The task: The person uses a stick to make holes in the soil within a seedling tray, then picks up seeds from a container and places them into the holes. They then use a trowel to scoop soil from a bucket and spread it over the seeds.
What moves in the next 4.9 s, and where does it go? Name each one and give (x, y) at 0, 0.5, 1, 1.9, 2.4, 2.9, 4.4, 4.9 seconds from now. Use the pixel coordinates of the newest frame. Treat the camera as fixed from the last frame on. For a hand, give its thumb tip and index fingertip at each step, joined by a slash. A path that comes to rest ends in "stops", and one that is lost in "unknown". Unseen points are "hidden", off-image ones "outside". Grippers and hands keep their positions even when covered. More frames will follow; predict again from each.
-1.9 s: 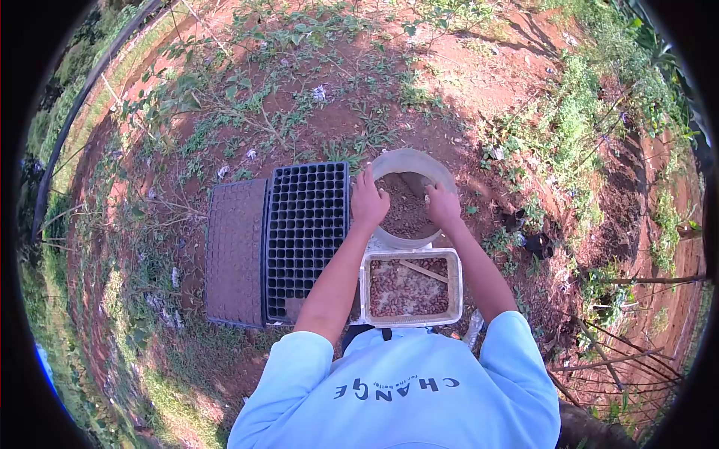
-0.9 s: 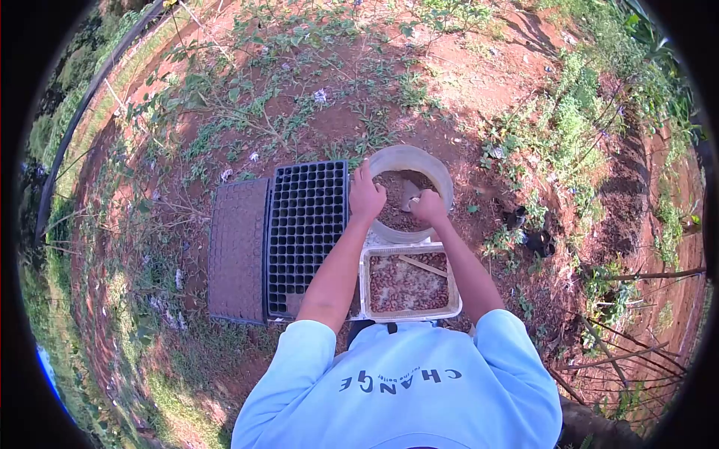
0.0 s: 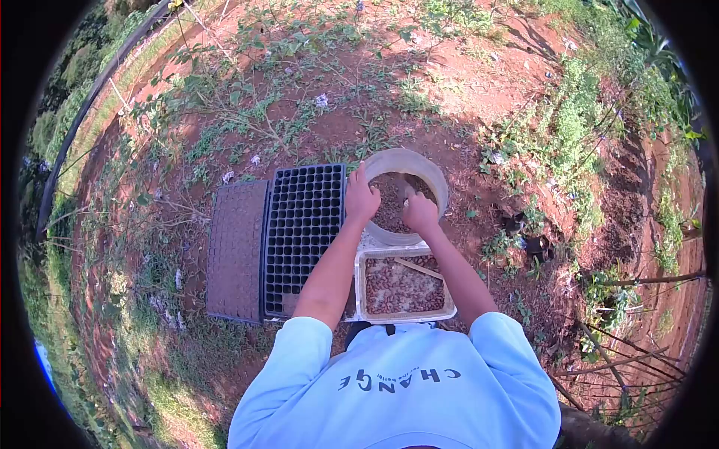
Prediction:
metal hand trowel with a pale handle: (408, 194) (404, 199) (405, 196) (403, 198) (407, 206) (406, 210) (411, 205) (407, 210)
right hand: (409, 210)/(410, 199) (404, 210)/(410, 206) (406, 207)/(409, 199) (408, 205)/(411, 196) (417, 213)/(425, 208) (418, 216)/(424, 213) stops

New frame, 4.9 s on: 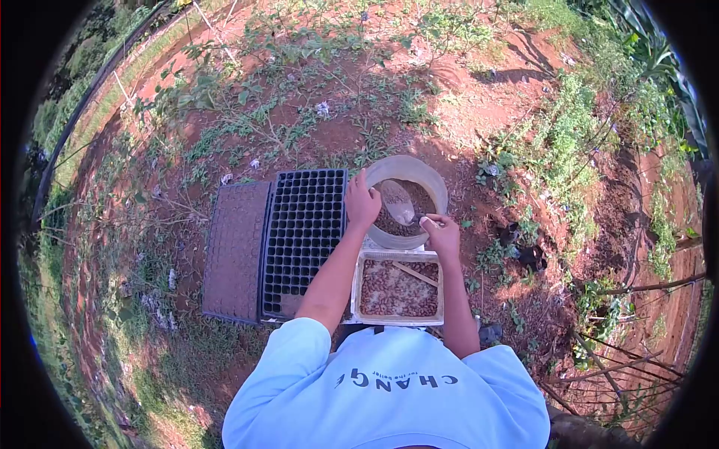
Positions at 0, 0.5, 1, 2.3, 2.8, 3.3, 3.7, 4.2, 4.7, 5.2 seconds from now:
metal hand trowel with a pale handle: (407, 213) (407, 210) (361, 232) (285, 322) (284, 327) (281, 326) (280, 327) (281, 327) (279, 328) (291, 325)
left hand: (371, 189)/(361, 169) (338, 227)/(334, 213) (294, 259)/(291, 248) (271, 321)/(269, 303) stops
right hand: (423, 220)/(426, 217) (419, 224)/(426, 217) (375, 245)/(381, 236) (289, 336)/(296, 327) (287, 342)/(293, 332) (284, 342)/(291, 332) (282, 341)/(290, 330) (284, 342)/(290, 331) (283, 343)/(288, 333) (302, 340)/(307, 332)

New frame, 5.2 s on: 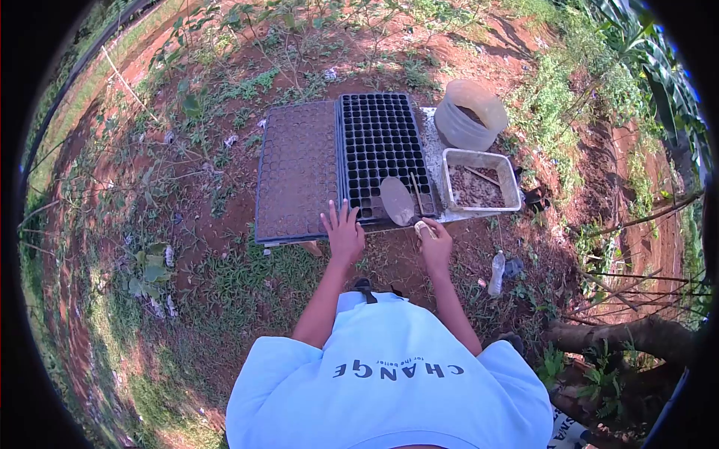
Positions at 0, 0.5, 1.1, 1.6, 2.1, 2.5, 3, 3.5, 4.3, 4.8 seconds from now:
metal hand trowel with a pale handle: (404, 213) (438, 203) (499, 130) (502, 109) (475, 117) (473, 118) (478, 110) (491, 109) (491, 114) (492, 116)
left hand: (357, 225)/(355, 209) (384, 202)/(385, 201) (441, 121)/(441, 116) (458, 103)/(448, 83) (456, 104)/(448, 86) (455, 104)/(448, 90) (456, 104)/(449, 92) (457, 103)/(450, 93) (456, 101)/(449, 91) (441, 108)/(433, 96)
right hand: (421, 226)/(423, 219) (456, 223)/(456, 217) (513, 151)/(513, 146) (505, 111)/(507, 110) (477, 116)/(481, 117) (477, 118)/(478, 119) (484, 112)/(485, 113) (495, 118)/(497, 113) (499, 122)/(501, 119) (502, 128)/(504, 124)

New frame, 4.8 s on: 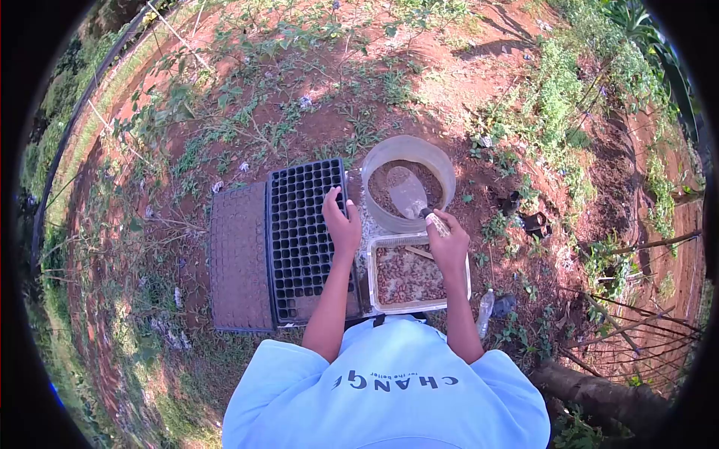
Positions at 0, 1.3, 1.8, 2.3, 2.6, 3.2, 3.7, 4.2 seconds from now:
metal hand trowel with a pale handle: (417, 205) (306, 334) (302, 339) (301, 338) (301, 338) (322, 327) (365, 281) (436, 210)
left hand: (350, 203)/(338, 188) (289, 326)/(284, 307) (287, 323)/(283, 304) (287, 322)/(284, 303) (286, 322)/(284, 304) (292, 315)/(288, 301) (318, 265)/(317, 251) (378, 171)/(365, 151)
right hand: (430, 222)/(437, 212) (311, 350)/(318, 341) (306, 354)/(312, 345) (306, 355)/(309, 345) (306, 355)/(311, 345) (332, 344)/(340, 336) (378, 305)/(387, 296) (438, 234)/(448, 223)

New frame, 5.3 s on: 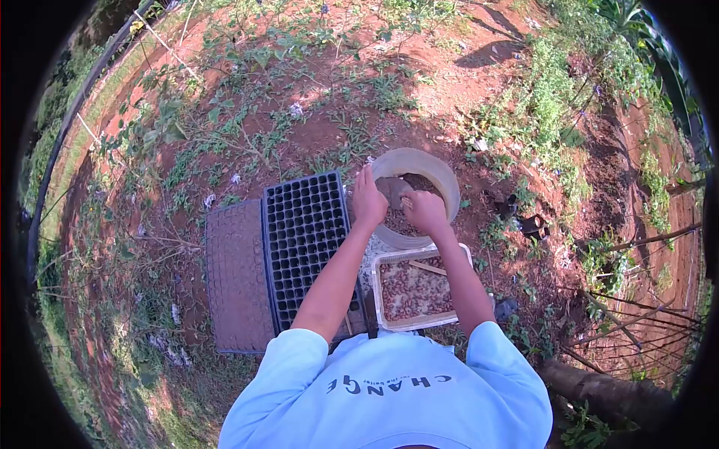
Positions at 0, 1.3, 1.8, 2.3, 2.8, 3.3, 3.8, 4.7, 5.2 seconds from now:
metal hand trowel with a pale handle: (399, 195) (419, 217) (407, 237) (351, 301) (315, 351) (309, 358) stops
left hand: (374, 191)/(367, 164) (375, 187)/(365, 165) (335, 241)/(328, 228) (292, 314)/(290, 305) (286, 353)/(283, 339) (292, 347)/(287, 330) (290, 347)/(289, 330) unknown
right hand: (405, 207)/(405, 198) (432, 227)/(437, 217) (425, 251)/(431, 240) (370, 314)/(375, 303) (327, 362)/(331, 353) (315, 372)/(320, 362) (312, 373)/(316, 364) (320, 371)/(325, 362) (314, 369)/(320, 360)

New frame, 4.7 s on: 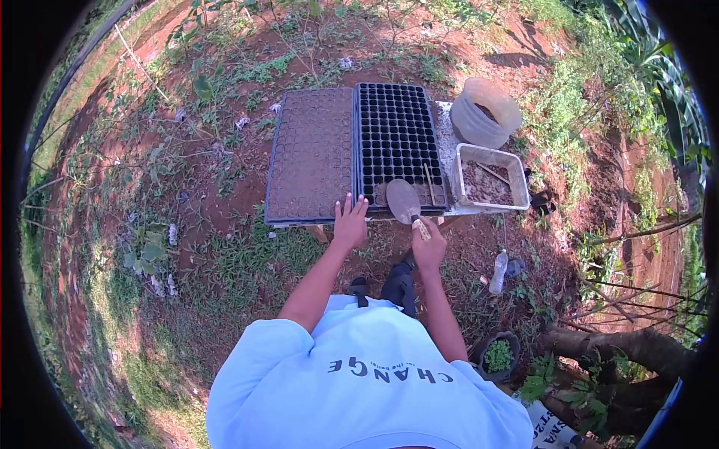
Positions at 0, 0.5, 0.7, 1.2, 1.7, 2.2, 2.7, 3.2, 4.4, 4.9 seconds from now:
metal hand trowel with a pale handle: (409, 212) (406, 208) (404, 203) (405, 211) (400, 209) (399, 211) (395, 210) (401, 205) (405, 206) (447, 176)
right hand: (415, 225)/(421, 216) (408, 224)/(415, 215) (404, 217)/(410, 207) (406, 227)/(413, 216) (396, 231)/(404, 214) (398, 234)/(406, 217) (394, 235)/(400, 217) (398, 227)/(404, 210) (414, 221)/(420, 211) (463, 191)/(467, 188)

